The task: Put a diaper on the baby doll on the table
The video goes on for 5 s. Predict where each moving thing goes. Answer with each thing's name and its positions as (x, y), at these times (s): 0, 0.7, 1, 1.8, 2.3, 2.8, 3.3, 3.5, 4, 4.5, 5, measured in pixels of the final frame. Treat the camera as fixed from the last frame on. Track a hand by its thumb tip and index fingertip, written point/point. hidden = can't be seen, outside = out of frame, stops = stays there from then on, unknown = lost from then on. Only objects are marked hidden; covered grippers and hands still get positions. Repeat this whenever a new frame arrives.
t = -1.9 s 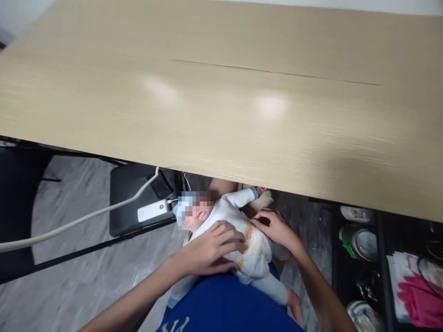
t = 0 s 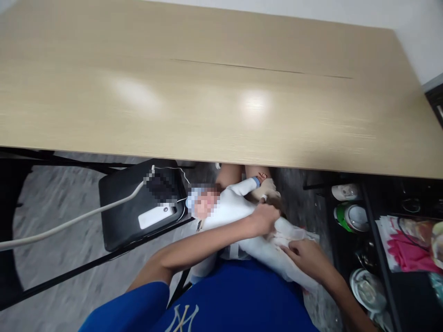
baby doll in white outfit: (242, 219) (230, 224) (228, 224) (233, 232) (239, 250) (256, 179) (256, 143) (255, 138) (251, 109) (252, 74) (252, 62)
white diaper with orange print: (291, 244) (274, 201) (267, 183) (263, 218) stops
left hand: (275, 232)/(276, 220) (272, 227)/(275, 213) (273, 235)/(276, 218) (270, 280)/(273, 250) unknown

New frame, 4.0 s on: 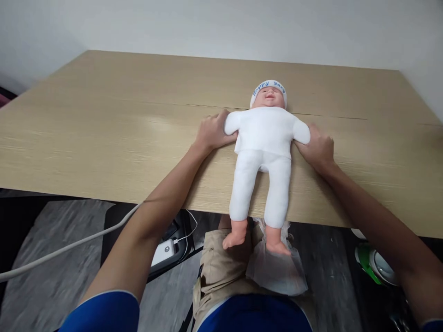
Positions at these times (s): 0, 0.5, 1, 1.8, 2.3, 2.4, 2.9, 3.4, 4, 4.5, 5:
baby doll in white outfit: (264, 148) (264, 113) (265, 105) (266, 101) stops
white diaper with orange print: (276, 264) (276, 264) (276, 264) (276, 264) (272, 249) (272, 247) (277, 280) (267, 230) (268, 240) (263, 211) (262, 211)
left hand: (238, 133)/(229, 119) (241, 106)/(231, 93) (233, 107)/(222, 92) (227, 113)/(213, 100) (259, 236)/(257, 229) (267, 234)/(262, 231) outside/(262, 277) (263, 236)/(253, 221) (264, 243)/(256, 228) (233, 165)/(245, 144) (249, 160)/(275, 155)
right hand: (295, 139)/(303, 132) (287, 108)/(297, 102) (289, 108)/(299, 95) (304, 123)/(316, 106) (290, 233)/(289, 232) (280, 229)/(284, 231) (296, 304)/(297, 285) (289, 230)/(287, 225) (242, 207)/(247, 179) stops

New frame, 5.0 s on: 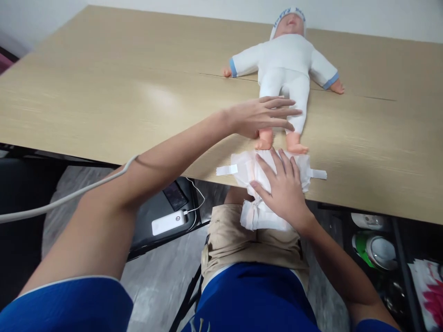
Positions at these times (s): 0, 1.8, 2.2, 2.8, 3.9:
baby doll in white outfit: (285, 71) (301, 49) (299, 41) (295, 45) (284, 65)
white diaper with orange print: (269, 189) (269, 131) (271, 115) (266, 118) (275, 115)
left hand: (261, 136)/(289, 133) (302, 53)/(315, 29) (300, 46)/(305, 19) (297, 56)/(306, 33) (266, 115)/(271, 99)
right hand: (252, 181)/(256, 157) (253, 100)/(259, 85) (255, 84)/(253, 84) (266, 122)/(263, 106) (306, 115)/(291, 103)

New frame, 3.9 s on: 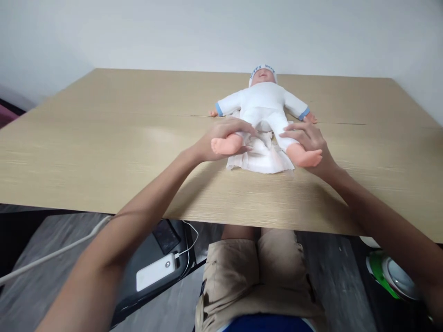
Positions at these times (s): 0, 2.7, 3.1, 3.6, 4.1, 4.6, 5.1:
baby doll in white outfit: (264, 109) (257, 135) stops
white diaper with orange print: (261, 150) (257, 136) (259, 145) (254, 150) stops
right hand: (290, 146)/(275, 137) (278, 125)/(282, 131) (287, 145)/(290, 143) (283, 145)/(292, 149) (296, 132)/(302, 142) (272, 119)/(281, 130) (277, 139)/(269, 125)

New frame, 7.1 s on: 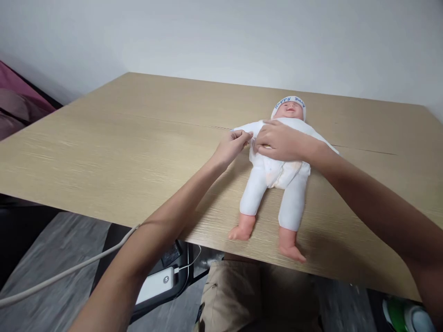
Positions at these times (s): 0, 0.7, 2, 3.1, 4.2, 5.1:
white diaper with orange print: (279, 169) (278, 165) (282, 164) (285, 162) (286, 167) (282, 165)
left hand: (253, 133)/(240, 146) (262, 123)/(261, 142) (265, 189)/(262, 193) (275, 185)/(267, 176) (269, 183)/(266, 171) (275, 179)/(271, 173)
right hand: (258, 145)/(261, 155) (270, 136)/(282, 145) (280, 212)/(281, 213) (282, 191)/(289, 181) (292, 182)/(298, 185) (290, 183)/(296, 186)

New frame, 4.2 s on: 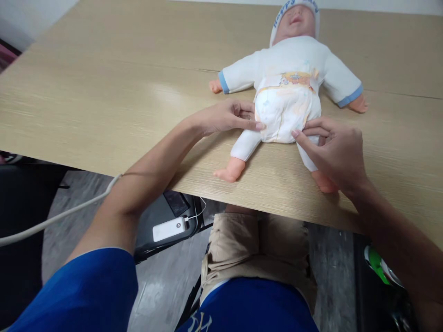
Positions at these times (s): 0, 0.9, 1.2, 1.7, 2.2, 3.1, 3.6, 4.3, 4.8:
baby doll in white outfit: (289, 92) (289, 92) (289, 92) (289, 92) (289, 92) (289, 92) (282, 96) (340, 185) (281, 306)
white diaper with orange print: (287, 111) (283, 109) (282, 109) (282, 110) (280, 111) (281, 111) (278, 117) (328, 190) (297, 303)
left hand: (264, 131)/(263, 119) (272, 125)/(269, 123) (273, 144)/(270, 117) (271, 130)/(270, 120) (265, 114)/(267, 118) (241, 100)/(238, 101) (240, 86)/(230, 72) (246, 187)/(235, 158) outside/(238, 305)
right hand: (293, 131)/(300, 136) (291, 133)/(298, 138) (285, 138)/(300, 145) (286, 134)/(289, 136) (287, 133)/(302, 143) (330, 115)/(323, 119) (324, 97)/(338, 79) (343, 144)/(333, 117) (295, 254)/(282, 236)

